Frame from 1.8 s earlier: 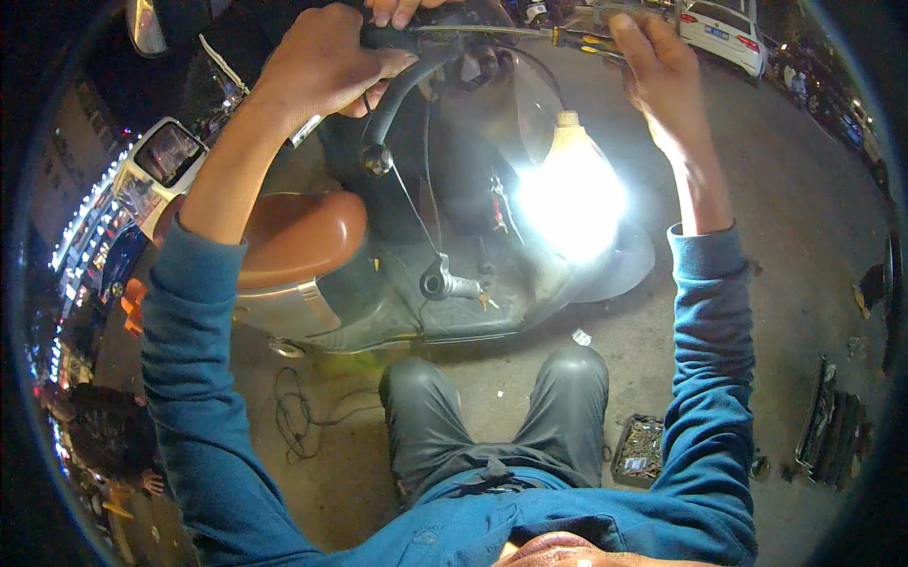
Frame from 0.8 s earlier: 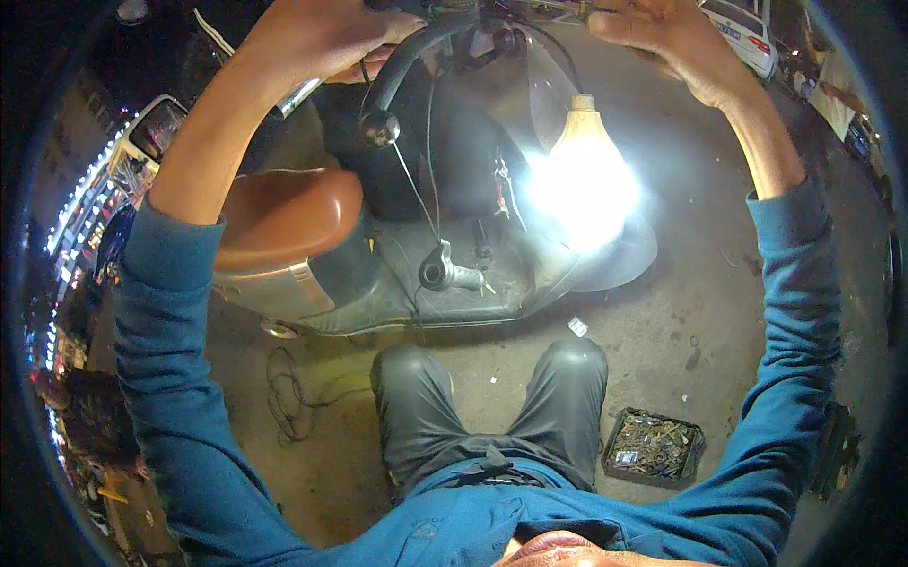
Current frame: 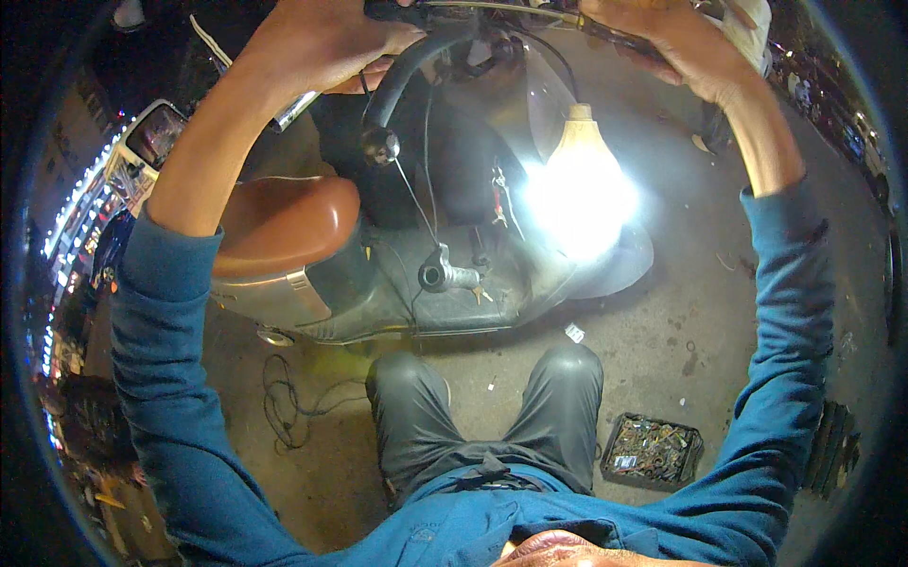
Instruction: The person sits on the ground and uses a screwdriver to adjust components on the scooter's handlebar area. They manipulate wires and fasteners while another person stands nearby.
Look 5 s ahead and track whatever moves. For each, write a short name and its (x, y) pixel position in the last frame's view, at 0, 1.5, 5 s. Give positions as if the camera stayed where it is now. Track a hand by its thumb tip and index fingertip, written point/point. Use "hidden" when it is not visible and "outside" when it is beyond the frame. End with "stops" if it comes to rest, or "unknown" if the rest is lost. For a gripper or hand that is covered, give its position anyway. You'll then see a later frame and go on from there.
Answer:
left hand: (417, 36)/(359, 44) (410, 32)/(361, 46) (403, 2)/outside
right hand: (569, 23)/(611, 30) (585, 13)/(603, 13) (582, 26)/(594, 14)

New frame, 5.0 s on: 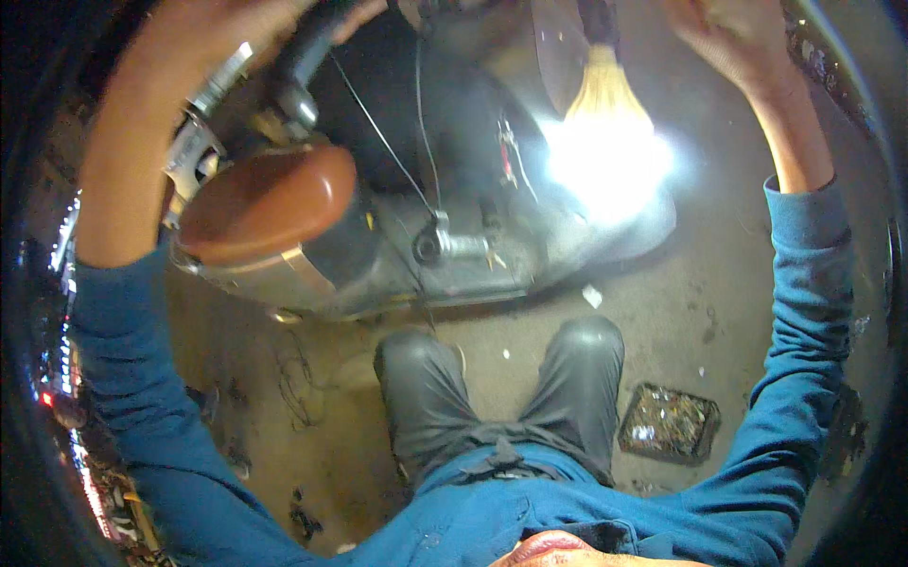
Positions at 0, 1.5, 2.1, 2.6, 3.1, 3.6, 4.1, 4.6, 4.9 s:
left hand: outside outside/(326, 9) outside/(322, 6) outside outside outside outside outside outside

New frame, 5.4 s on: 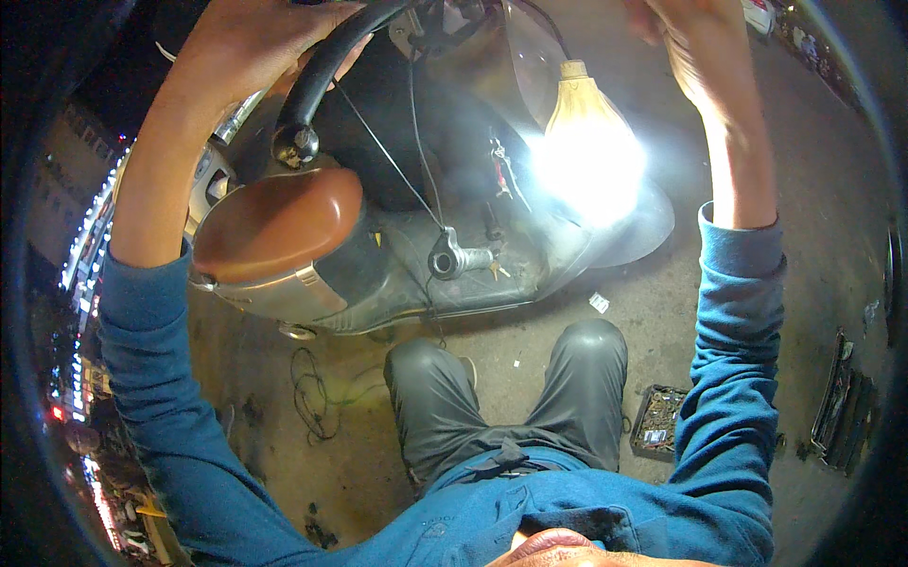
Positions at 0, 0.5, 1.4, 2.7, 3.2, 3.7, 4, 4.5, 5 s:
left hand: (374, 7)/(354, 11) (372, 10)/(355, 18) (360, 11)/outside unknown

